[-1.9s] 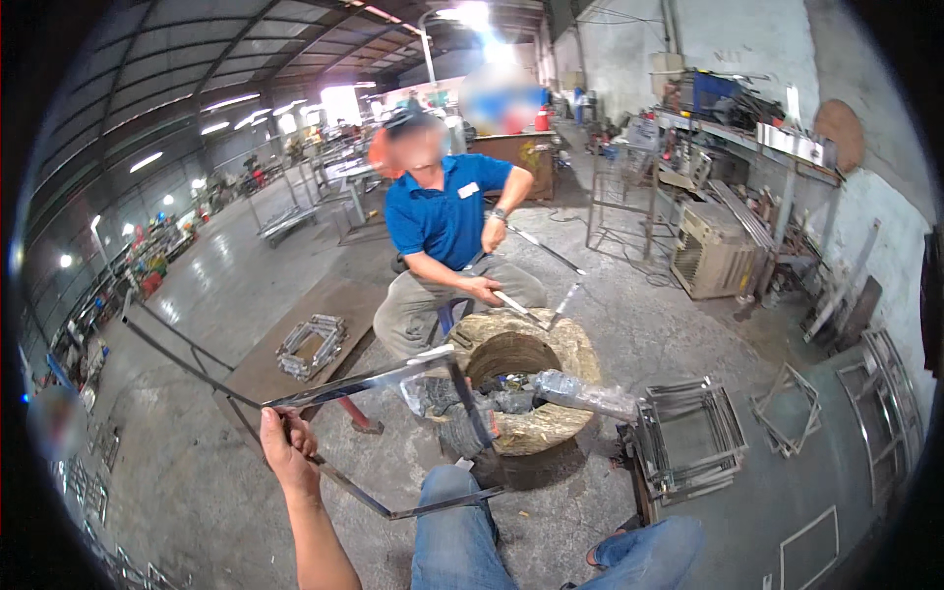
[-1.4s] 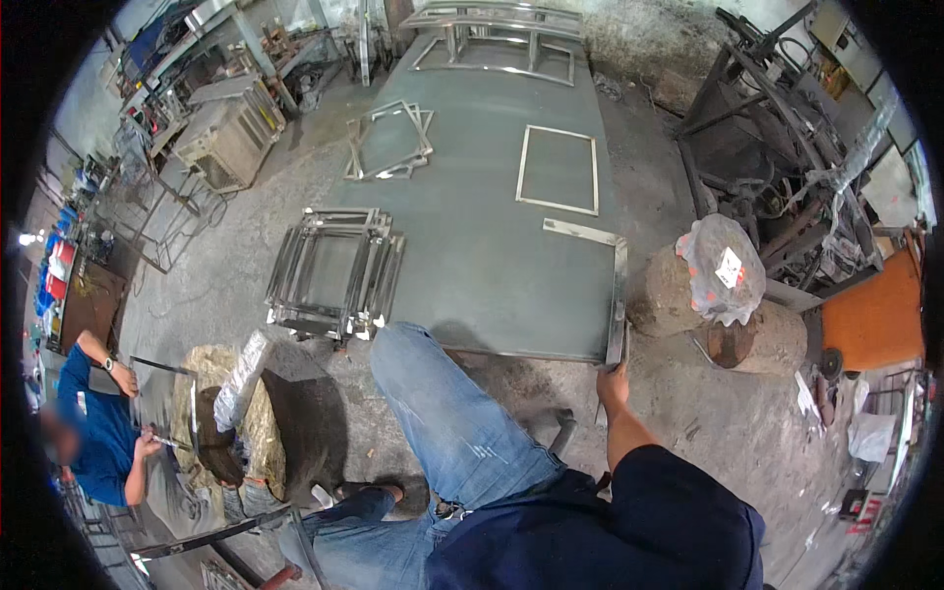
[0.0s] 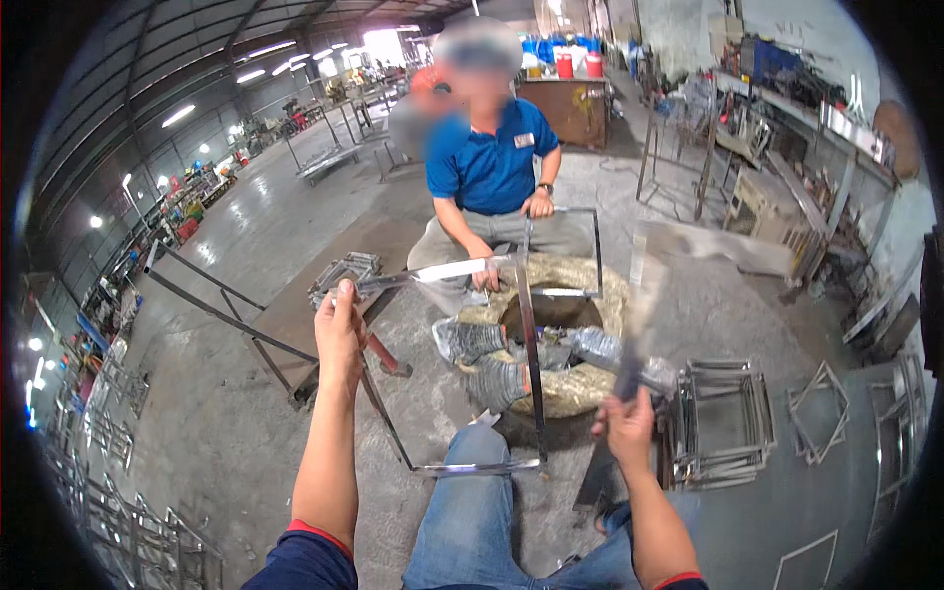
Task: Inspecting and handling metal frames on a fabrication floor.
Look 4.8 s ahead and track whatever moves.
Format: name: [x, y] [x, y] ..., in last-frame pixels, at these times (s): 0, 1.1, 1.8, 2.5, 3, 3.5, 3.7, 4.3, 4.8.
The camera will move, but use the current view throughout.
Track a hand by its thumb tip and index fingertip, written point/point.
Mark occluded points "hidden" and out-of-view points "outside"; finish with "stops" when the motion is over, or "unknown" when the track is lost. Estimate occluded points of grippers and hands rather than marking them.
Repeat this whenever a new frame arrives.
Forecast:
rectangular steel tube frame: [450, 369] [459, 371] [455, 374] [450, 370] [386, 418] [366, 434] [382, 419] [402, 406] [400, 391]
L-shaped steel try square: [642, 302] [541, 299] [536, 305] [537, 300] [622, 295] [623, 291] [598, 295] [574, 319] [585, 322]
left hand: [342, 283]/[352, 304] [357, 282]/[366, 302] [352, 282]/[362, 300] [345, 287]/[355, 305] [280, 398]/[284, 388] [399, 323]/[386, 326] [450, 297]/[445, 297] [476, 328]/[454, 312] [383, 339]/[348, 319]
right hand: [610, 397]/[616, 392] [542, 396]/[553, 388] [541, 398]/[555, 390] [542, 403]/[556, 393] [596, 380]/[601, 382] [594, 378]/[599, 378] [574, 397]/[581, 391] [531, 425]/[543, 403] [531, 421]/[546, 399]

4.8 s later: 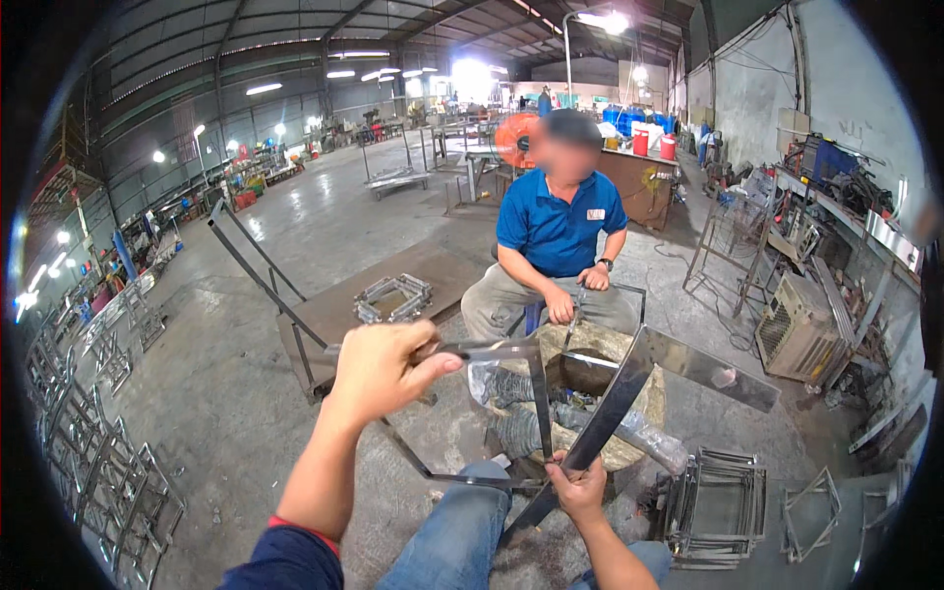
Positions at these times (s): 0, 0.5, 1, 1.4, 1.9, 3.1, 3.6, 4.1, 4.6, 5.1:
rectangular steel tube frame: [450, 413] [463, 413] [490, 410] stops
L-shaped steel try square: [622, 391] [612, 388] [589, 376] stops
left hand: [463, 362]/[433, 336] [474, 342]/[455, 334] [503, 332]/[471, 331] [507, 331]/[473, 332] [505, 332]/[481, 329] stops
right hand: [552, 469]/[571, 453] [564, 465]/[576, 451] [559, 454]/[573, 441] [559, 452]/[572, 447] [555, 452]/[601, 414] [556, 456]/[599, 417] [557, 454]/[598, 416] [558, 454]/[597, 417] [569, 451]/[599, 418] [567, 450]/[598, 417]

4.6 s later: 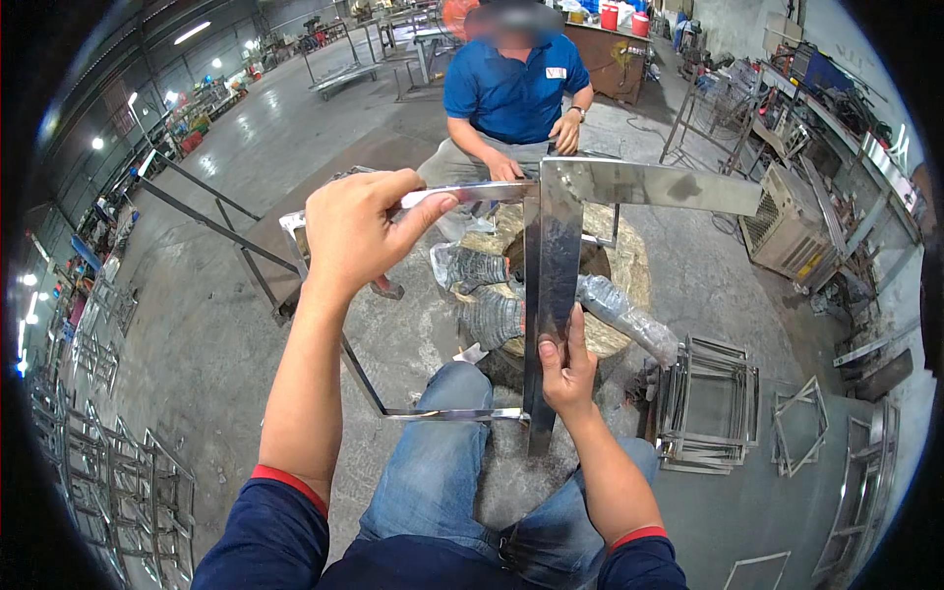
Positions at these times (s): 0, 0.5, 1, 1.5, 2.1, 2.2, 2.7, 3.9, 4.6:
rectangular steel tube frame: [434, 307] [432, 306] [433, 304] [435, 302] [432, 303] [432, 303] [326, 324] [518, 293] [532, 294]
L-shaped steel try square: [559, 251] [556, 249] [555, 248] [553, 247] [552, 247] [554, 252] [798, 398] [706, 540] [706, 540]
left hand: [450, 206]/[413, 203] [446, 205]/[409, 201] [446, 203]/[413, 199] [439, 201]/[415, 193] [445, 201]/[413, 200] [440, 203]/[409, 202] [346, 235]/[312, 245] [423, 245]/[427, 266] [449, 238]/[452, 259]
right hand: [544, 344]/[577, 304] [541, 344]/[575, 302] [540, 345]/[575, 303] [538, 345]/[574, 303] [538, 346]/[574, 304] [540, 346]/[579, 304] [743, 446]/[764, 447] [713, 491]/[734, 481] [645, 368]/[664, 360]

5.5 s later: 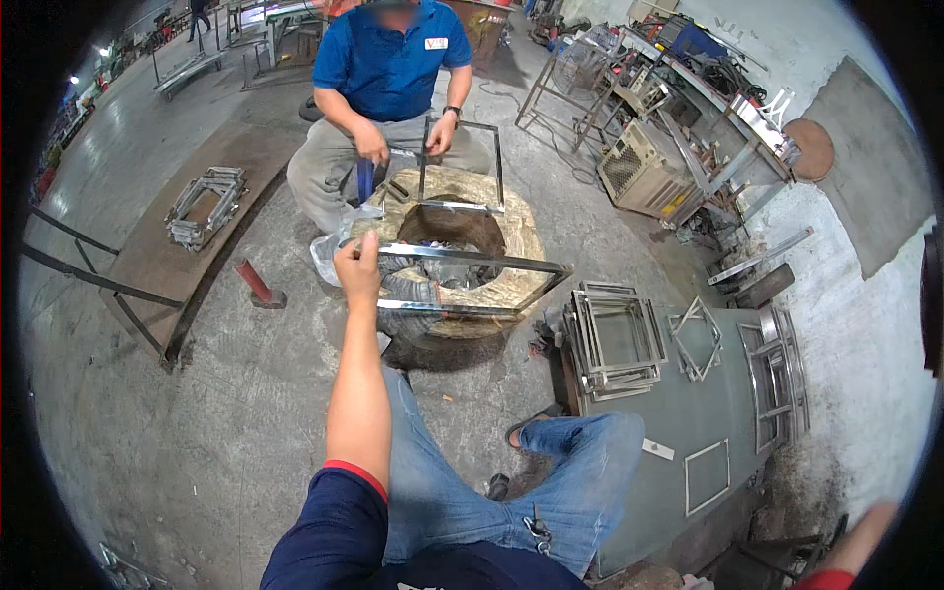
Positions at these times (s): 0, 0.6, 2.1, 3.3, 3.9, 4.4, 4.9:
rectangular steel tube frame: [457, 285] [452, 270] [369, 306] [352, 358] [359, 344] [410, 310] [403, 295]
L-shaped steel try square: [655, 448] [655, 448] [655, 448] [619, 448] [760, 328] [535, 174] [446, 210]
clear plastic water bottle: [664, 276] [810, 288] [549, 283] stops
left hand: [369, 233]/[372, 257] [369, 228]/[374, 250] [383, 172]/[274, 217] [386, 272]/[338, 268] [446, 243]/[424, 219] [506, 200]/[486, 184] [472, 174]/[443, 178]
right hand: [690, 410]/[703, 390] [752, 363]/[763, 337] [650, 381]/[658, 375] [605, 478]/[612, 484] [704, 392]/[721, 388] [525, 297]/[551, 277] [468, 325]/[477, 302]

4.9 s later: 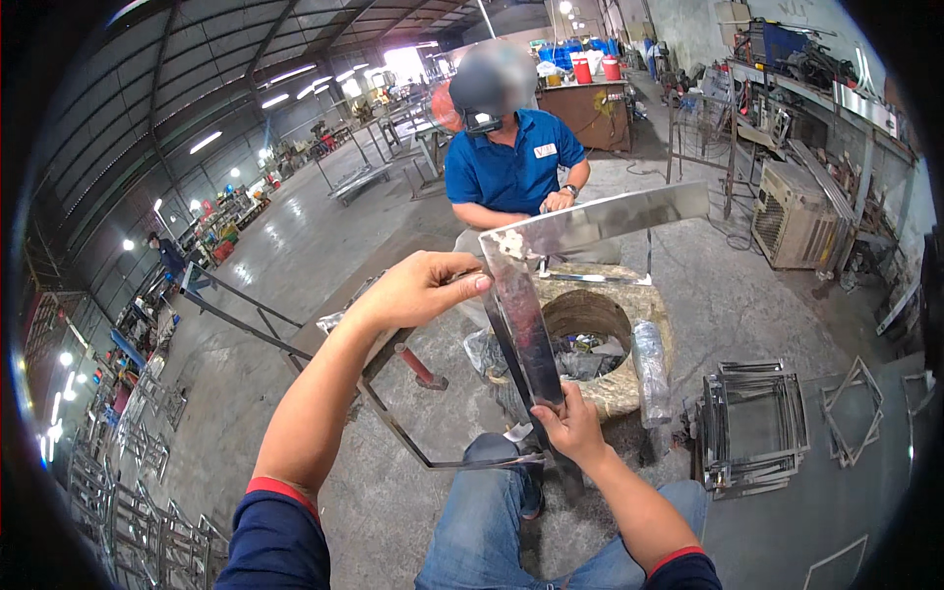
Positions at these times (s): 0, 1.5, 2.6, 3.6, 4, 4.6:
rectangular steel tube frame: [440, 376] [431, 388] [423, 386] [421, 389] [420, 412] [448, 400]
L-shaped steel try square: [524, 310] [511, 305] [500, 312] [506, 319] [550, 311] [570, 320]
left hand: [485, 284]/[479, 288] [485, 283]/[490, 273] [471, 291]/[477, 280] [478, 308]/[473, 295] [382, 376]/[366, 343] [315, 341]/[333, 343]
right hand: [537, 410]/[553, 391] [542, 398]/[549, 376] [532, 413]/[554, 361] [522, 423]/[554, 366] [524, 431]/[554, 383] [555, 424]/[589, 374]

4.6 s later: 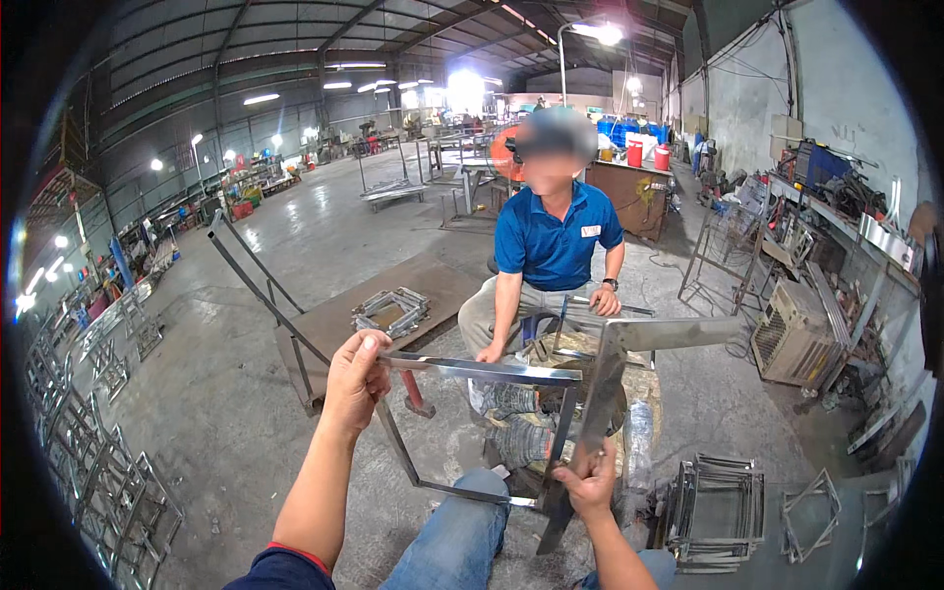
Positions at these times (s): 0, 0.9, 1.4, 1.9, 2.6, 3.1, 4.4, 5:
rectangular steel tube frame: [475, 428] [468, 418] [477, 415] [478, 415] [488, 409] [487, 410] [455, 440] [480, 442]
L-shaped steel try square: [605, 383] [624, 364] [596, 366] [595, 366] [594, 355] [592, 357] [601, 397] [589, 376]
left hand: [372, 339]/[384, 346] [369, 333]/[378, 346] [391, 326]/[397, 335] [386, 321]/[388, 331] [412, 308]/[413, 320] [407, 311]/[408, 323] [320, 365]/[371, 347] [469, 391]/[493, 433]
right hand: [556, 472]/[595, 435] [593, 434]/[590, 433] [572, 434]/[575, 435] [563, 439]/[567, 431] [564, 430]/[572, 417] [563, 428]/[570, 427] [550, 451]/[565, 439] [559, 440]/[572, 422]

